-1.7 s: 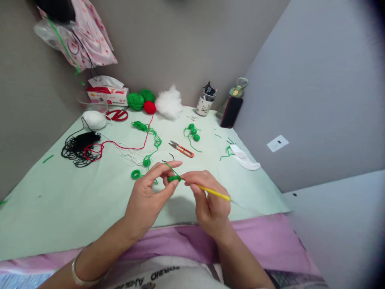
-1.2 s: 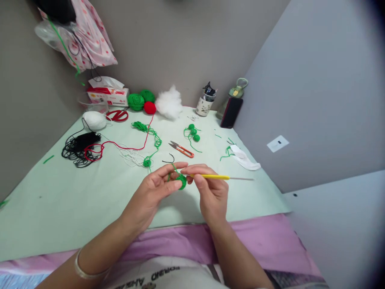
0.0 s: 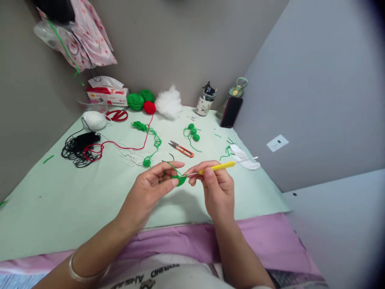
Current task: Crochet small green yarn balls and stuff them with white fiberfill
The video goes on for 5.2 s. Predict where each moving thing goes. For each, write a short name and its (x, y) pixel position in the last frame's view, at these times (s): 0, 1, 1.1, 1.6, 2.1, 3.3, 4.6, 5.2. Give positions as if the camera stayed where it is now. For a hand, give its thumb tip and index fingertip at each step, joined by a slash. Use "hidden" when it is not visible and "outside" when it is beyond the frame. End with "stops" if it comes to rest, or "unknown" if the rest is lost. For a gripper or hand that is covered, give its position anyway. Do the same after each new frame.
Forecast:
yellow-handled crochet hook: (219, 167) (216, 177) (207, 195) (212, 173) (216, 166) (221, 167) (212, 197) (224, 179)
green crochet piece in progress: (180, 181) (179, 179) (179, 179) (180, 180) (179, 181) (179, 180) (177, 174) (174, 174)
left hand: (181, 177)/(183, 165) (184, 176)/(184, 161) (182, 174)/(181, 158) (185, 178)/(186, 163) (181, 177)/(183, 166) (181, 178)/(183, 165) (179, 175)/(178, 161) (175, 173)/(177, 163)
right hand: (207, 168)/(196, 172) (193, 174)/(184, 172) (186, 182)/(178, 176) (195, 171)/(186, 171) (205, 165)/(196, 171) (210, 168)/(200, 173) (189, 185)/(180, 181) (205, 176)/(198, 175)

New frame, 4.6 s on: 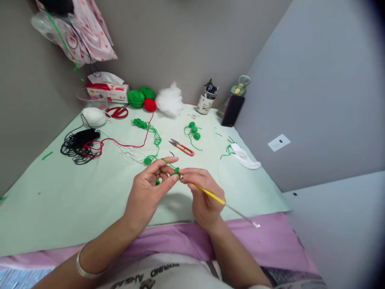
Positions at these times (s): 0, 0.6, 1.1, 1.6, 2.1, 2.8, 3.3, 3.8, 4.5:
yellow-handled crochet hook: (213, 196) (226, 179) (219, 179) (219, 167) (218, 170) (223, 183) (224, 172) (197, 210) (218, 166)
green crochet piece in progress: (177, 173) (174, 172) (179, 179) (176, 185) (183, 180) (176, 177) (179, 177) (178, 179) (181, 182)
left hand: (180, 173)/(178, 159) (175, 171)/(177, 161) (183, 175)/(187, 164) (180, 181)/(189, 165) (181, 175)/(186, 164) (179, 178)/(183, 164) (180, 174)/(182, 159) (183, 174)/(186, 161) (180, 178)/(185, 163)
right hand: (189, 184)/(180, 179) (206, 174)/(199, 173) (197, 175)/(188, 175) (209, 166)/(202, 171) (204, 168)/(195, 170) (200, 179)/(189, 177) (206, 172)/(195, 174) (185, 188)/(177, 181) (206, 164)/(197, 170)

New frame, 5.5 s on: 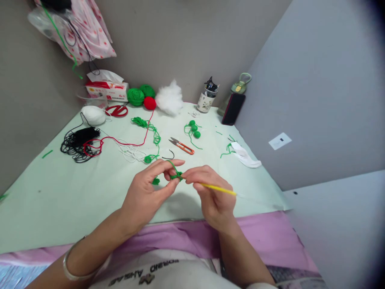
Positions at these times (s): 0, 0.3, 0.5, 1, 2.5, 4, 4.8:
yellow-handled crochet hook: (219, 189) (198, 216) (197, 213) (220, 173) (223, 171) (216, 173) (220, 170)
left hand: (178, 177)/(184, 168) (179, 180)/(185, 165) (182, 176)/(186, 159) (182, 177)/(189, 162) (181, 179)/(185, 164) (185, 181)/(190, 163) (177, 180)/(185, 163)
right hand: (195, 184)/(184, 182) (184, 188)/(175, 184) (186, 185)/(175, 181) (204, 172)/(194, 173) (207, 170)/(195, 173) (197, 171)/(188, 171) (202, 170)/(192, 173)

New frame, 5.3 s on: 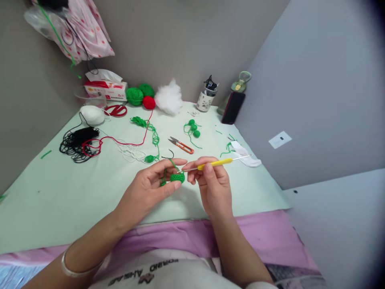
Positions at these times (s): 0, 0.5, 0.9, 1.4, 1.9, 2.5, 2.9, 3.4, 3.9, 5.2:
yellow-handled crochet hook: (218, 163) (217, 165) (218, 181) (196, 221) (232, 180) (228, 167) (226, 168) (227, 170) (229, 180) (225, 189)
left hand: (182, 181)/(186, 165) (182, 179)/(185, 161) (177, 179)/(183, 168) (180, 177)/(182, 161) (182, 175)/(182, 155) (179, 174)/(183, 167) (179, 174)/(183, 168) (181, 176)/(185, 170) (182, 177)/(185, 171) (181, 176)/(182, 166)
right hand: (206, 162)/(196, 166) (199, 167)/(193, 168) (194, 178)/(187, 176) (185, 189)/(172, 186) (205, 174)/(197, 173) (210, 165)/(203, 167) (207, 167)/(201, 167) (207, 168)/(201, 169) (203, 174)/(196, 173) (199, 180)/(190, 181)

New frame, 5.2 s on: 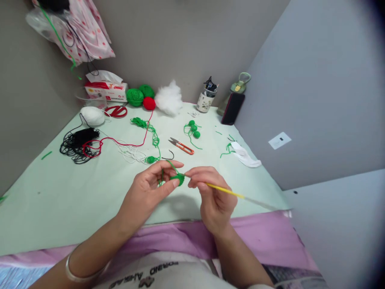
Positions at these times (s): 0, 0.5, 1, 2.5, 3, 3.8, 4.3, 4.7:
yellow-handled crochet hook: (225, 190) (229, 181) (198, 219) (219, 174) (224, 179) (214, 188) (216, 174) (214, 164)
left hand: (181, 177)/(182, 167) (182, 179)/(183, 165) (183, 179)/(182, 158) (182, 180)/(185, 159) (179, 179)/(181, 161) (183, 174)/(183, 156) (182, 179)/(187, 160) (183, 182)/(184, 161)
right hand: (199, 181)/(189, 182) (205, 178)/(195, 181) (184, 189)/(173, 188) (198, 173)/(191, 173) (199, 177)/(189, 178) (187, 179)/(179, 174) (195, 170)/(187, 171) (201, 164)/(194, 171)

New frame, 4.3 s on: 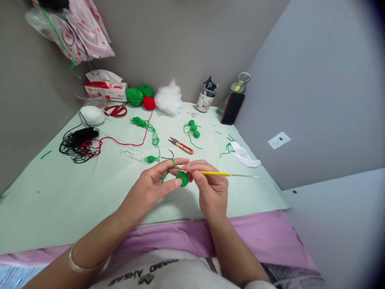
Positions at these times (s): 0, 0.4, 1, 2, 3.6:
yellow-handled crochet hook: (215, 173) (214, 163) (216, 164) (211, 188) (220, 166)
green crochet piece in progress: (182, 178) (176, 179) (176, 179) (172, 178) (176, 183)
left hand: (182, 179)/(187, 159) (182, 182)/(184, 160) (181, 181)/(183, 163) (173, 179)/(172, 182) (178, 179)/(187, 158)
right hand: (195, 169)/(186, 170) (201, 163)/(194, 170) (204, 164)/(196, 171) (187, 183)/(179, 184) (203, 168)/(195, 171)

